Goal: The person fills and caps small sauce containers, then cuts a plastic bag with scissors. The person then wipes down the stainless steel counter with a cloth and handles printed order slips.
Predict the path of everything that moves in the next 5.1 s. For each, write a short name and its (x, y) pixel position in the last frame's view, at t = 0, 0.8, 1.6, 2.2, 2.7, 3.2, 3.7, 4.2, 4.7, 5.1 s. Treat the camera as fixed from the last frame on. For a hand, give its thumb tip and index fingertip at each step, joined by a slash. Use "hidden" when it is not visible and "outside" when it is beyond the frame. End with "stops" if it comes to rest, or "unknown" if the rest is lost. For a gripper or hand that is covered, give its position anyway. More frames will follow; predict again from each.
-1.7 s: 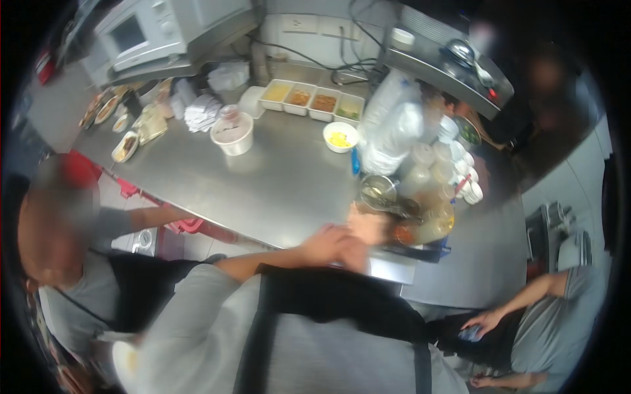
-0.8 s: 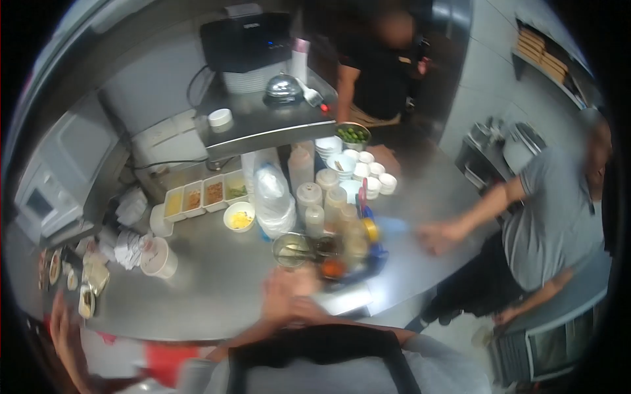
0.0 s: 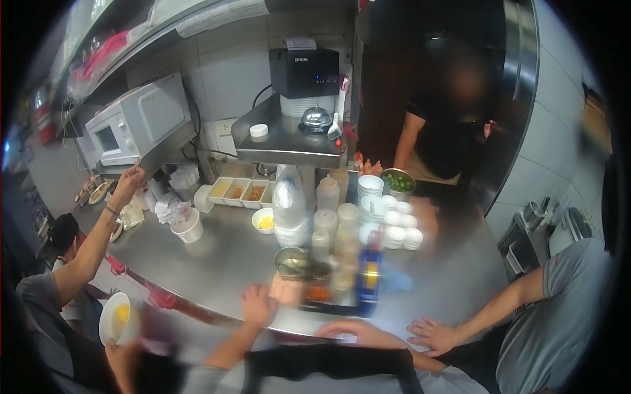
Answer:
small white order slip: (301, 43) (301, 43) (311, 84) (323, 140) (311, 237) (302, 303) (292, 307) (251, 258) (246, 234) (251, 232)
small white order slip: hidden hidden hidden (346, 168) (322, 283) (337, 305) (449, 245) (422, 259) (430, 247) (431, 242)
left hand: (275, 303)/(267, 288) (246, 247)/(236, 234) (291, 36)/(277, 29) (327, 182)/(331, 159) (307, 267)/(306, 248) (305, 298)/(304, 285) (303, 318)/(288, 295) (236, 263)/(234, 249) (227, 240)/(226, 235) (227, 240)/(225, 235)
right hand: (335, 347)/(320, 334) (438, 278)/(450, 269) (432, 275)/(440, 268) (402, 251)/(407, 231) (346, 290)/(336, 283) (362, 305)/(353, 305) (454, 250)/(454, 246) (423, 269)/(423, 261) (427, 255)/(435, 249) (426, 255)/(435, 247)

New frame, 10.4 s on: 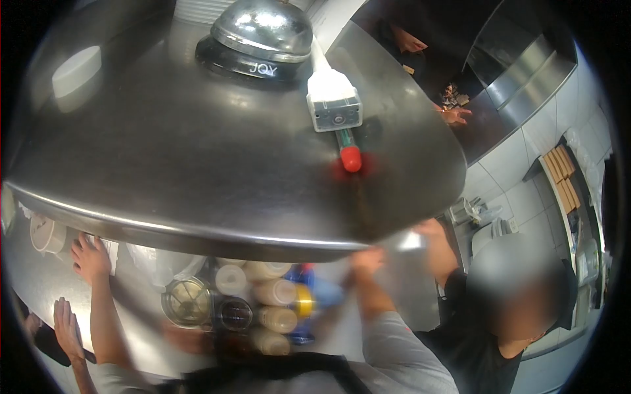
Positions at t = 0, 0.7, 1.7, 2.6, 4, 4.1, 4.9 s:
small white order slip: (109, 254) (109, 254) (109, 254) (109, 254) (148, 377) (148, 387) (86, 386)
left hand: (94, 239)/(80, 233) (98, 240)/(84, 233) (93, 250)/(83, 234) (89, 245)/(78, 226) (142, 376)/(142, 366) (145, 384)/(143, 372) outside/(72, 372)

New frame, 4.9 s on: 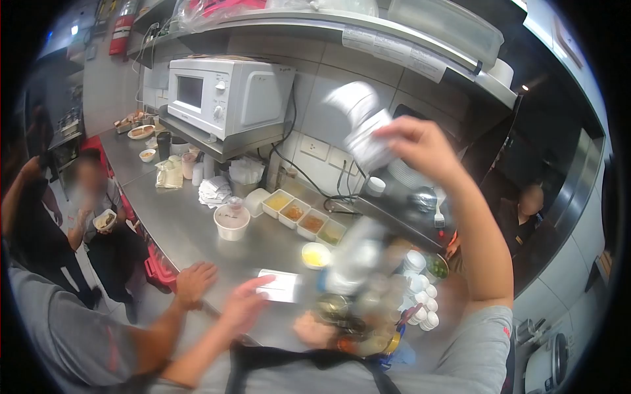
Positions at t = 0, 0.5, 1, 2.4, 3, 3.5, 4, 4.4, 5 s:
small white order slip: (279, 286) (262, 260) (242, 226) hidden hidden hidden hidden hidden hidden
long curled order slip: (363, 126) (279, 260) (279, 232) (411, 179) (500, 279) (493, 281) (486, 282) (457, 267) (479, 301)
white printed order ticket: (427, 64) (427, 64) (427, 64) (427, 64) (427, 64) (288, 119) (200, 175) hidden hidden
left hand: (265, 295)/(270, 277) (275, 280)/(277, 259) (236, 248)/(261, 228) (388, 194)/(397, 166) (462, 109)/(450, 93) unknown
right hand: (397, 150)/(380, 134) (341, 283)/(325, 264) (319, 272)/(299, 259) (423, 214)/(416, 199) (505, 300)/(509, 288) unknown

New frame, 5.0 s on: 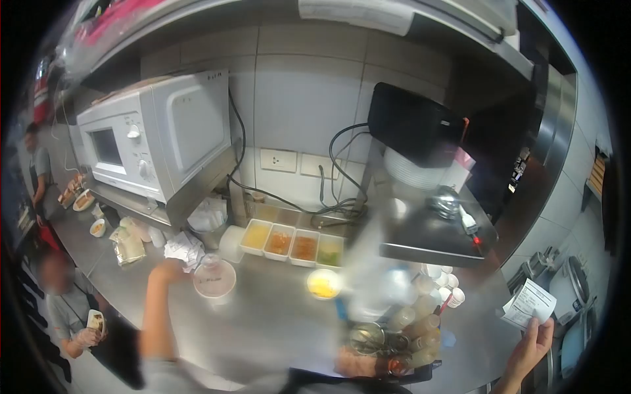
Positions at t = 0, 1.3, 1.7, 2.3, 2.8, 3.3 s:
long curled order slip: (529, 304) (500, 318) (441, 352) (308, 368) outside outside
left hand: (193, 274)/(183, 260) (482, 358)/(473, 350) (437, 357)/(438, 336) outside/(290, 360) outside outside
right hand: (536, 321)/(537, 313) (510, 323)/(509, 314) (452, 354)/(448, 345) (334, 369)/(331, 352) outside outside

